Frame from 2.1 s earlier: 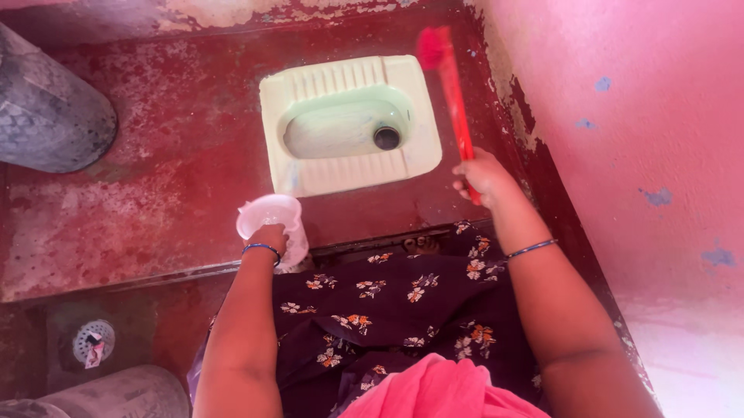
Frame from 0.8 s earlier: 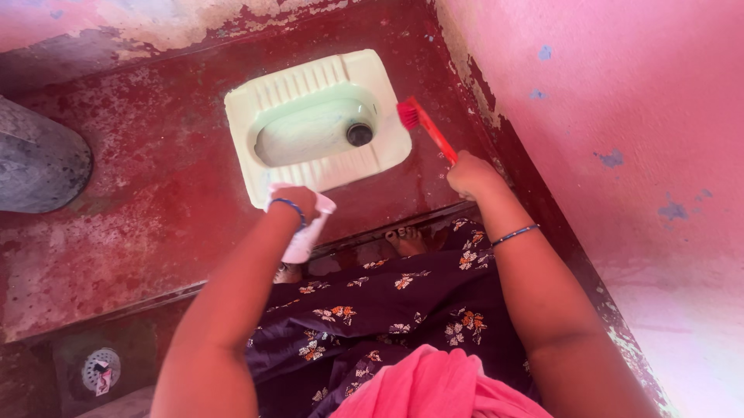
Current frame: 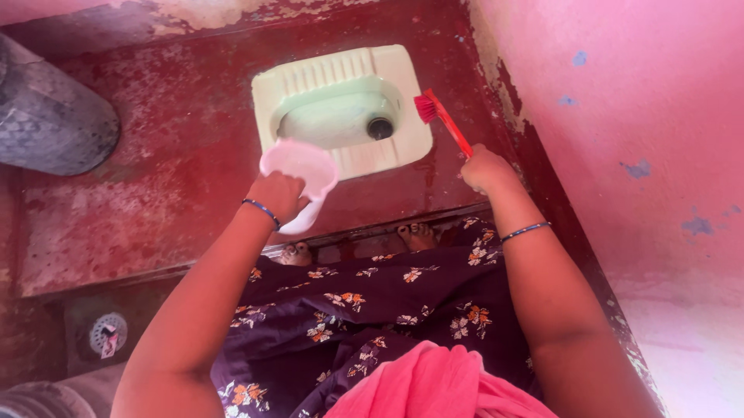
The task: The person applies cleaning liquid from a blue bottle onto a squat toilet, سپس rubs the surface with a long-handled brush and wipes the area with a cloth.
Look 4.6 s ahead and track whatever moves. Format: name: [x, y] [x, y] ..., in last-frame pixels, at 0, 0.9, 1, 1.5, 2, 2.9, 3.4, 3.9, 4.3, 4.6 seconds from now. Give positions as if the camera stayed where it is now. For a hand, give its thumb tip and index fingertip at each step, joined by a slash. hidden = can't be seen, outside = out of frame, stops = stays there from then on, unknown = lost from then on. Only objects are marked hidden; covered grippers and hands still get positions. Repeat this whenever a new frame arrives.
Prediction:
red long-handled brush: [448, 124] [431, 135] [429, 134] [422, 140] [419, 138] [414, 149] [413, 150] [408, 149] [410, 156] [411, 160]
pale pink plastic mug: [300, 183] [230, 214] [230, 230] [165, 171] [151, 73] [209, 82] [144, 237] [102, 224] [35, 385] outside
left hand: [308, 199]/[295, 192] [260, 212]/[235, 209] [257, 225]/[239, 218] [229, 144]/[223, 135] [165, 80]/[129, 84] [237, 109]/[208, 97] [199, 221]/[180, 198] [195, 197]/[174, 183] [55, 336]/[21, 337] outside
right hand: [470, 165]/[470, 155] [461, 168]/[461, 163] [461, 168]/[462, 163] [451, 169]/[457, 164] [447, 168]/[453, 163] [447, 174]/[449, 166] [443, 173]/[447, 166] [440, 173]/[444, 165] [440, 178]/[443, 170] [442, 178]/[448, 175]

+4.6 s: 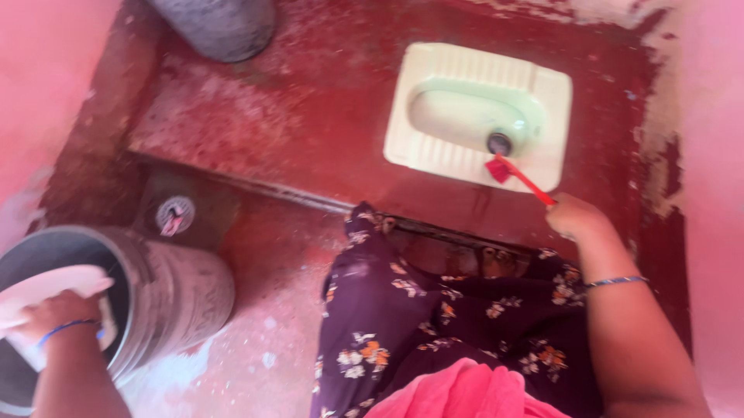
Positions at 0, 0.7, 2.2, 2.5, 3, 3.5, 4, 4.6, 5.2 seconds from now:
red long-handled brush: [524, 181] [589, 166] [634, 171] [613, 143] [555, 104] [492, 116] [526, 125] [499, 137] [469, 149]
pale pink plastic mug: [58, 308] [110, 305] [127, 288] [81, 269] [223, 158] [393, 108] [354, 146] [367, 129] [367, 129]
left hand: [108, 283]/[76, 284] [130, 312]/[124, 301] [152, 288]/[141, 285] [111, 272]/[96, 262] [217, 174]/[213, 162] [385, 126]/[381, 122] [356, 165]/[356, 164] [432, 145]/[418, 124] [386, 125]/[367, 121]
right hand: [550, 209]/[552, 210] [617, 214]/[617, 214] [654, 225]/[654, 225] [629, 195]/[620, 193] [557, 155]/[554, 154] [516, 158]/[515, 156] [540, 165]/[542, 167] [518, 169]/[520, 173] [488, 173]/[493, 174]

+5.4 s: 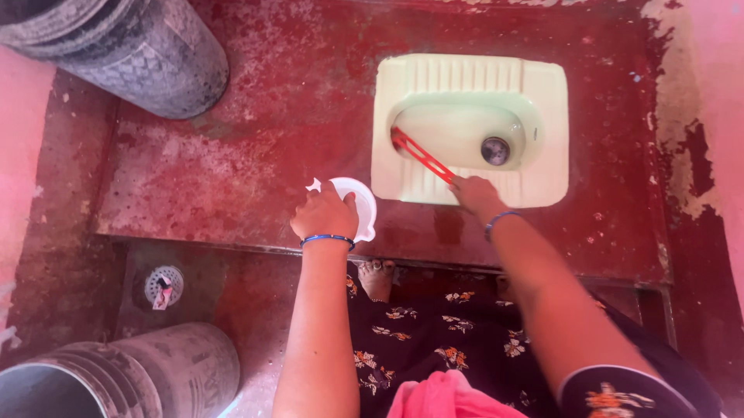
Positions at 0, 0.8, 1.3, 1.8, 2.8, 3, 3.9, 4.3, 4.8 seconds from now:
red long-handled brush: [427, 159] [421, 163] [443, 153] [489, 147] [414, 155] [473, 163] [505, 167] [519, 137] [493, 164]
left hand: [351, 195]/[325, 187] [356, 186]/[330, 182] [358, 183]/[332, 179] [358, 183]/[331, 176] [365, 184]/[340, 180] [366, 185]/[342, 181] [368, 188]/[342, 183] [372, 189]/[349, 186] [375, 190]/[350, 184]
right hand: [450, 186]/[453, 182] [436, 195]/[446, 181] [440, 182]/[449, 178] [474, 170]/[478, 171] [439, 176]/[441, 171] [503, 181]/[512, 180] [507, 195]/[519, 193] [535, 161]/[539, 159] [492, 204]/[495, 196]

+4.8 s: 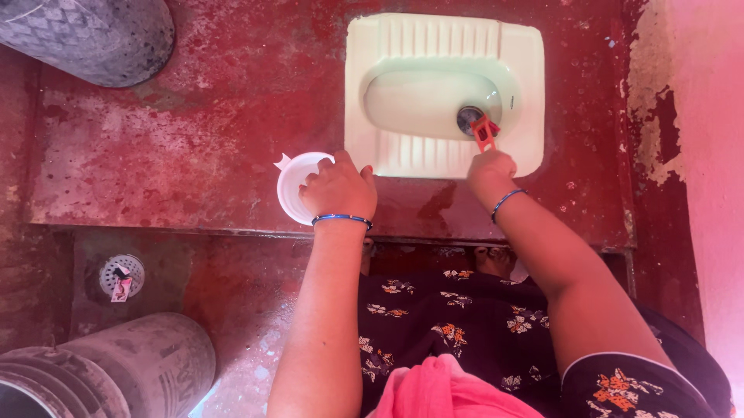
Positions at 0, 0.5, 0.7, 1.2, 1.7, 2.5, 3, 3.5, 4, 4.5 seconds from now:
red long-handled brush: [485, 137] [489, 137] [474, 140] [469, 116] [477, 122] [391, 133] [414, 131] [431, 135] [475, 145] [395, 130]
right hand: [484, 179]/[487, 171] [495, 173]/[500, 164] [483, 167]/[486, 169] [471, 141]/[464, 153] [472, 146]/[465, 157] [405, 170]/[411, 157] [427, 173]/[434, 162] [439, 173]/[447, 163] [503, 172]/[505, 160] [414, 162]/[416, 146]

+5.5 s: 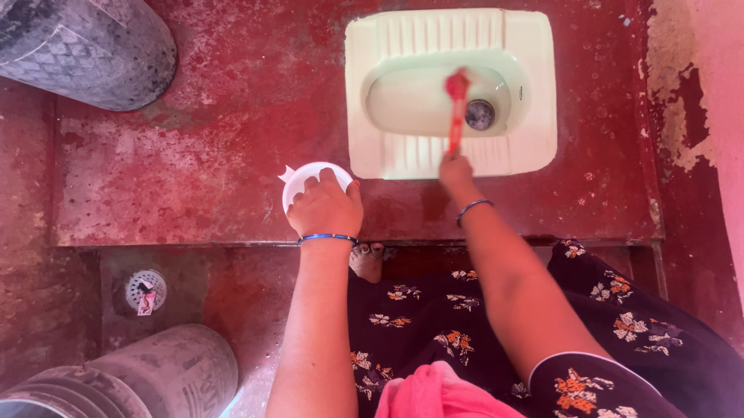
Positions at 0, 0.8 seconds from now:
red long-handled brush: [457, 116] [407, 139]
left hand: [355, 186]/[326, 182] [369, 188]/[342, 183]
right hand: [445, 149]/[452, 151] [428, 176]/[432, 161]

